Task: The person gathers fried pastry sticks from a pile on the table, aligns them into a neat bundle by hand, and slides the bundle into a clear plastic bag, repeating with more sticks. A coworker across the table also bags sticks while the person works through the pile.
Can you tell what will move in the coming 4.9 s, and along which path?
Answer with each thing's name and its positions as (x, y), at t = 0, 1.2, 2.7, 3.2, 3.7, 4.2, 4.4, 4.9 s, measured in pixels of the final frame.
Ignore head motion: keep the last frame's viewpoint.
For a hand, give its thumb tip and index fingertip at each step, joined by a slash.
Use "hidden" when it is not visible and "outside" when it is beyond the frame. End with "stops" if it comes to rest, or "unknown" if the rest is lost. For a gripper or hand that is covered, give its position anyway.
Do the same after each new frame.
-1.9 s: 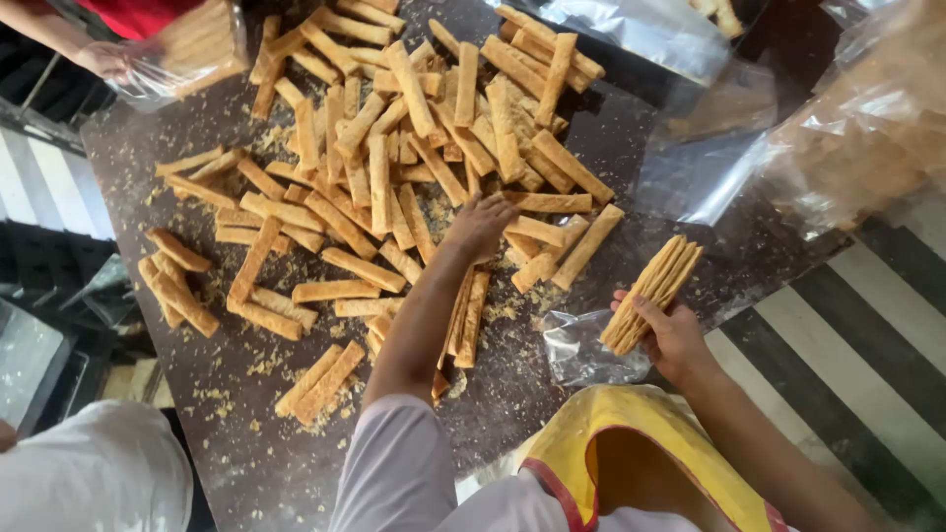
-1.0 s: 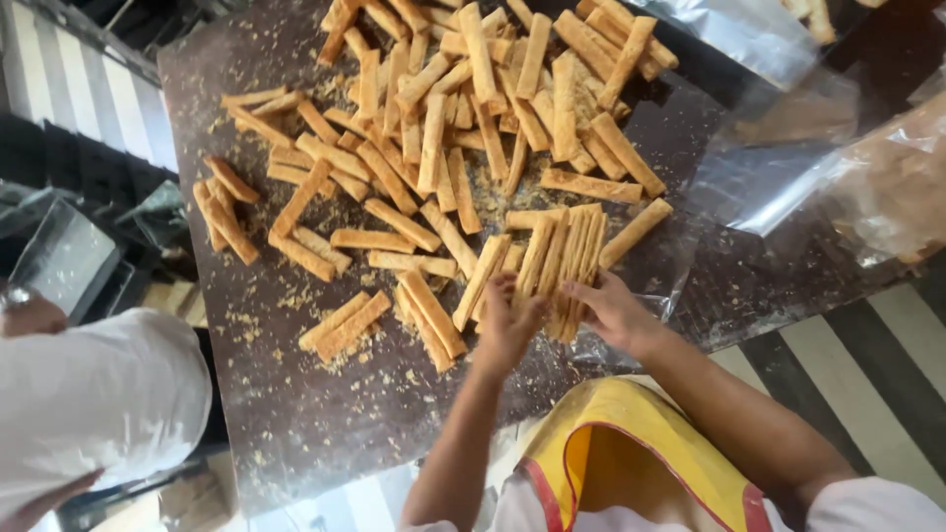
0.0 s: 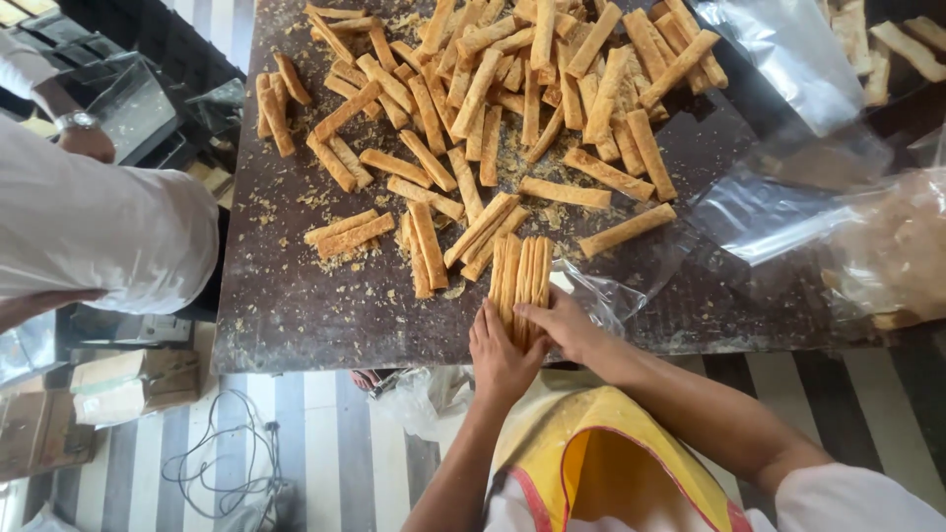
bundle of pastry sticks: (520, 285) (561, 321) (593, 295) (591, 297) (576, 302) (577, 289) stops
clear plastic bag: (599, 300) (624, 284) (590, 316) (572, 319) (566, 313) (555, 311) (572, 299) (572, 299)
left hand: (543, 337)/(483, 301) (549, 372)/(531, 315) (588, 337)/(568, 292) (588, 340)/(562, 285) (545, 352)/(539, 331) (514, 364)/(511, 355) (462, 293)/(459, 289) (494, 248)/(479, 220)
right hand: (520, 305)/(519, 288) (587, 333)/(587, 326) (558, 400)/(562, 395) (617, 321)/(635, 302) (605, 326)/(630, 296) (599, 329)/(627, 296) (601, 330)/(626, 300) (624, 347)/(637, 325)

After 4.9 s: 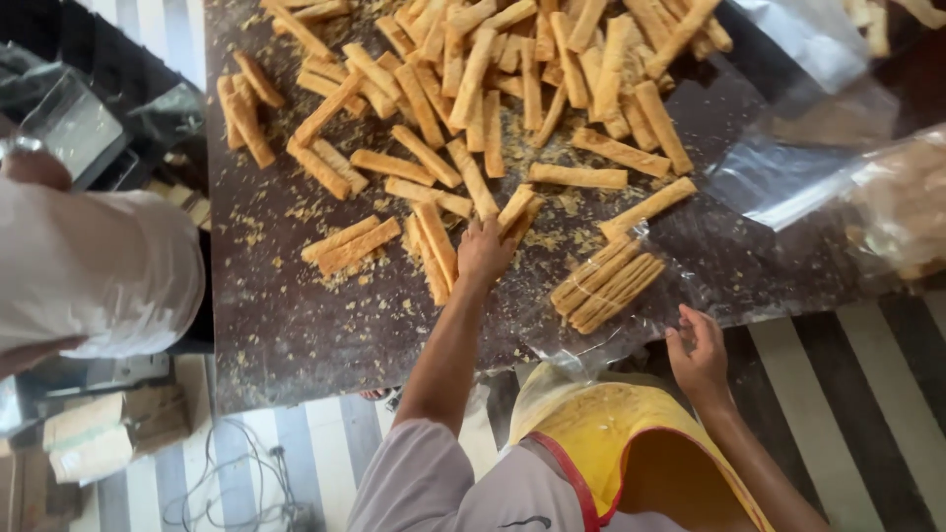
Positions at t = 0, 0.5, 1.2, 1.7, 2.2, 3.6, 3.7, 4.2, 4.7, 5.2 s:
clear plastic bag: (603, 296) (603, 296) (603, 296) (603, 296) (603, 296) (603, 296) (603, 296) (603, 296) (603, 296) (556, 338)
bundle of pastry sticks: (513, 214) (517, 216) (566, 283) (544, 300) (545, 304) (717, 319) (725, 307) (692, 250) (609, 314) (444, 419)
fried pastry stick: (578, 176) (578, 176) (578, 176) (578, 176) (578, 176) (597, 166) (604, 171) hidden hidden hidden
left hand: (513, 241)/(492, 213) (504, 251)/(500, 224) (555, 315)/(544, 282) (544, 298)/(546, 279) (555, 318)/(546, 304) (572, 178)/(574, 146) (579, 177)/(586, 148) (685, 269)/(667, 247) (602, 384)/(572, 332) (444, 462)/(416, 421)
right hand: (669, 329)/(680, 304) (679, 332)/(684, 313) (584, 293)/(581, 267) (574, 329)/(582, 297) (571, 336)/(564, 312) (716, 325)/(705, 311) (722, 313)/(711, 299) (686, 270)/(676, 253) (592, 347)/(592, 330) (528, 428)/(551, 414)

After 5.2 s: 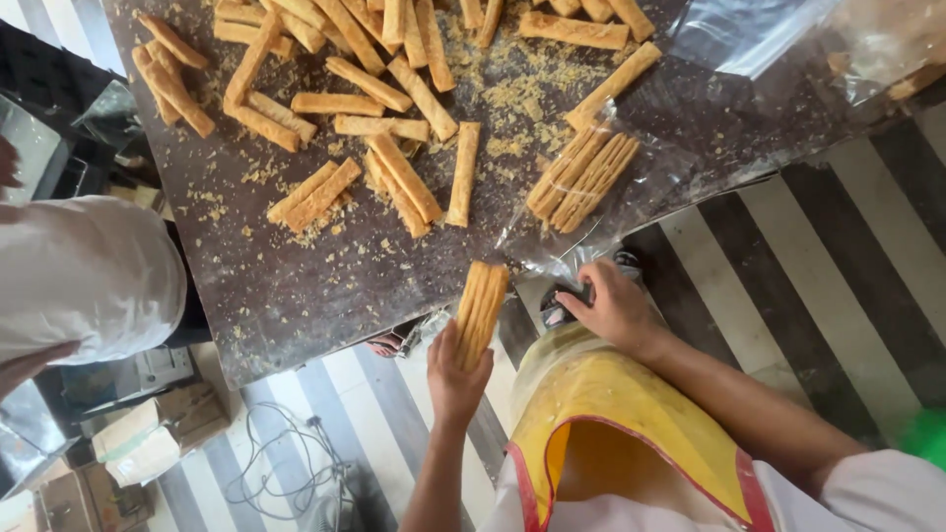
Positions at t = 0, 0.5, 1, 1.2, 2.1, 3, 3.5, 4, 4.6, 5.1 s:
bundle of pastry sticks: (582, 177) (582, 177) (622, 157) (631, 156) (622, 155) (628, 142) (640, 93) (648, 103) outside outside
clear plastic bag: (573, 199) (607, 198) (632, 180) (641, 174) (635, 168) (635, 158) (645, 111) (651, 122) outside outside
bundle of pastry sticks: (477, 313) (611, 232) (657, 193) (678, 176) (655, 185) (662, 175) (671, 128) (683, 139) outside outside
clear plastic bag: hidden hidden hidden hidden hidden hidden outside outside (844, 58) (814, 23)
clear plastic bag: hidden hidden hidden hidden hidden hidden hidden outside (814, 84) (776, 55)
left hand: (487, 352)/(450, 321) (598, 271)/(585, 239) (623, 236)/(628, 233) (636, 218)/(641, 220) (591, 207)/(590, 203) (590, 200)/(589, 188) (595, 155)/(599, 138) (604, 168)/(612, 151) outside (670, 61)/(694, 56)
right hand: (562, 298)/(582, 279) (603, 283)/(605, 281) (631, 274)/(629, 263) (638, 273)/(634, 262) (774, 98)/(798, 33) (745, 37)/outside outside outside (876, 105)/(889, 71) (836, 46)/(836, 17)

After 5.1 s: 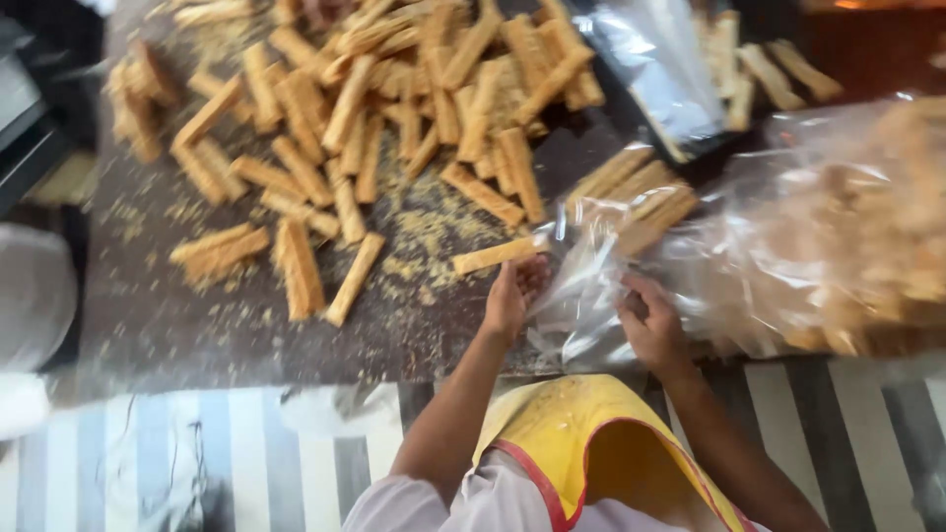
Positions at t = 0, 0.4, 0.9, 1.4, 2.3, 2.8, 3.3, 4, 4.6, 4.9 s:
clear plastic bag: (584, 288) (483, 305) (388, 300) (197, 300) (159, 323) stops
clear plastic bag: (584, 288) (490, 299) (404, 297) (421, 307) (359, 286) (345, 280) (323, 301) (338, 264) stops
left hand: (511, 259)/(538, 258) (450, 336)/(453, 333) (351, 319)/(351, 321) (169, 331)/(165, 332) (358, 370)/(355, 338) (352, 337)/(359, 297) (371, 347)/(374, 332) (351, 364)/(345, 338) (369, 341)/(369, 334) (385, 385)/(382, 379)
right hand: (617, 303)/(622, 280) (511, 291)/(511, 281) (453, 320)/(448, 322) (474, 324)/(469, 315) (366, 326)/(373, 319) (342, 335)/(325, 320) (322, 353)/(313, 341) (391, 294)/(385, 282) (532, 83)/(554, 81) (518, 60)/(540, 73)

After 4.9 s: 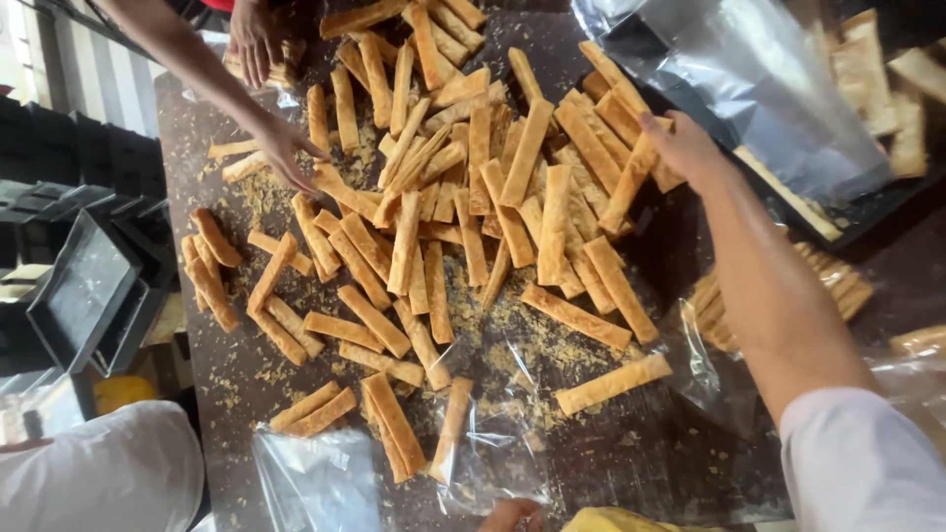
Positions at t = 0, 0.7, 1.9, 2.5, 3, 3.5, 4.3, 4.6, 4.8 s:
small bundle of pastry sticks: hidden hidden hidden hidden (506, 208) (637, 384) (643, 417) (660, 417) (680, 411)
left hand: (542, 509)/(536, 498) (559, 509)/(550, 496) (563, 485)/(556, 473) (555, 356)/(549, 346) (582, 450)/(579, 440) (598, 294)/(591, 283) (605, 392)/(596, 361) (597, 276)/(576, 241) (578, 291)/(566, 259)
right hand: (638, 118)/(665, 112) (596, 128)/(580, 138) (546, 247)/(541, 217) (607, 231)/(617, 207) (515, 263)/(526, 191) (632, 410)/(651, 367) (658, 460)/(665, 412) (677, 444)/(685, 416) (691, 443)/(693, 423)

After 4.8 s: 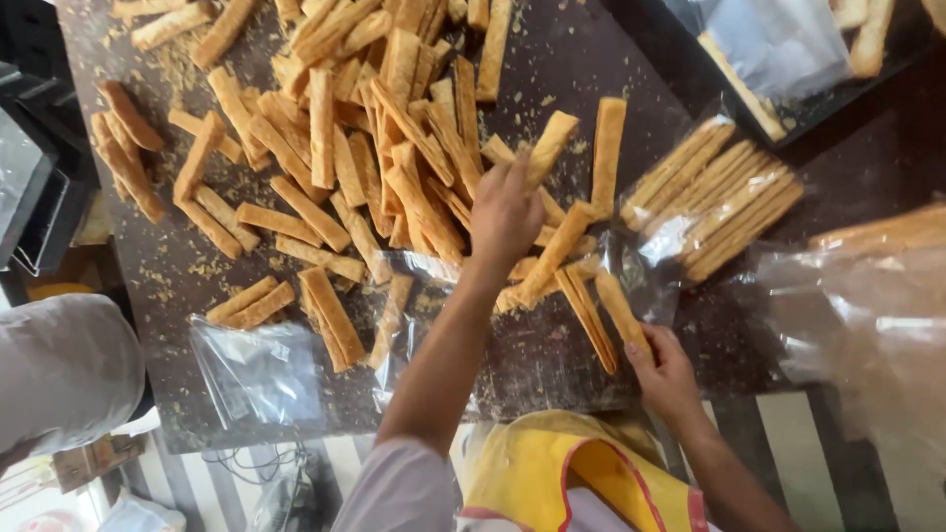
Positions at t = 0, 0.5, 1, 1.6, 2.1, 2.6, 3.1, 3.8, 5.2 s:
clear plastic bag: (421, 328) (421, 328) (421, 328) (421, 328) (421, 328) (431, 342) (430, 361) (429, 348) (477, 325)
small bundle of pastry sticks: (622, 315) (621, 354) (615, 410) (568, 369) (446, 374) (394, 440) (445, 342) (415, 341) (463, 323)
fried pastry stick: (538, 163) (531, 317) (544, 343) stops
left hand: (532, 190)/(521, 154) (531, 348)/(519, 323) (625, 310)/(639, 297) (532, 412)/(538, 384) (442, 458)/(399, 431) (394, 487)/(369, 461) (440, 395)/(427, 367) (442, 420)/(436, 413) (339, 276)/(285, 241)
right hand: (629, 344)/(633, 326) (614, 375)/(608, 362) (611, 436)/(602, 421) (566, 405)/(562, 389) (432, 421)/(439, 395) (456, 410)/(451, 395) (424, 454)/(419, 451) (448, 351)/(438, 325) (487, 348)/(483, 306)

